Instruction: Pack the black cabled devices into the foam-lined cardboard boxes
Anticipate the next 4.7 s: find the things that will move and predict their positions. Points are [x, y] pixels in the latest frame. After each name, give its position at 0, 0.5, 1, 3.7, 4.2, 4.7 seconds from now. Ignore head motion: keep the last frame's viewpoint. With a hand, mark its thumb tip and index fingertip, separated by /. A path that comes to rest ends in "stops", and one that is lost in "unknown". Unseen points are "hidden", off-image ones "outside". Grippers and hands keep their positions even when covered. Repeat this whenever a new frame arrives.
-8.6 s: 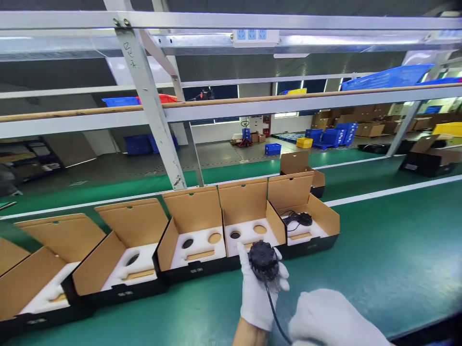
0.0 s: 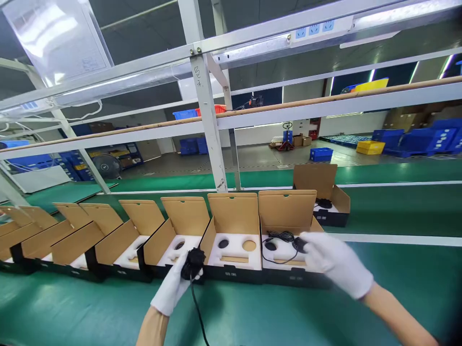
black round device with cable: [193, 262] [241, 286] [307, 315] [287, 250] stops
foam-lined cardboard box: [290, 244] [319, 248] [359, 254] stops
foam-lined cardboard box: [233, 241] [272, 250] stops
foam-lined cardboard box: [177, 240] [207, 254] [213, 251] stops
left hand: [187, 248]/[194, 243] [227, 267]/[240, 260] unknown

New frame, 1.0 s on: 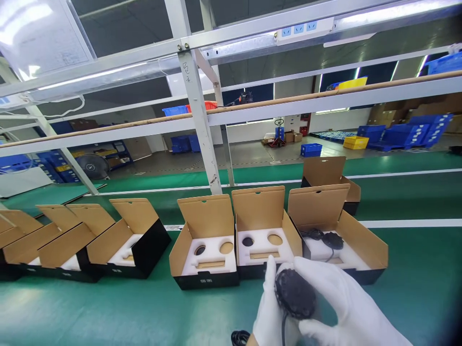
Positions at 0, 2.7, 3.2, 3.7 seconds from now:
black round device with cable: [295, 293] [278, 239] stops
right hand: [301, 317]/[293, 266] [271, 234]/[274, 229] [261, 210]/[264, 211] [264, 224]/[259, 220]

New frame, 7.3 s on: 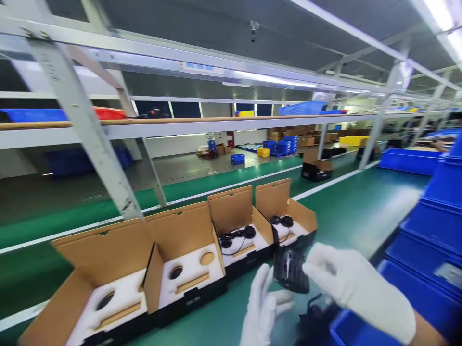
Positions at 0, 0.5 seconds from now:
black round device with cable: [292, 269] [224, 287]
left hand: [268, 292]/[269, 268] [200, 280]/[218, 270]

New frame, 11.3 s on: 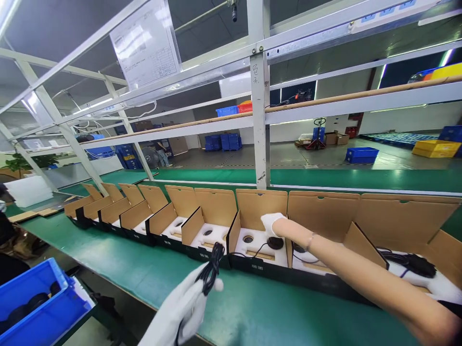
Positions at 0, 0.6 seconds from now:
left hand: [202, 277]/[213, 274] [257, 205]/[254, 206]
right hand: [266, 237]/[262, 225] [260, 207]/[259, 209]

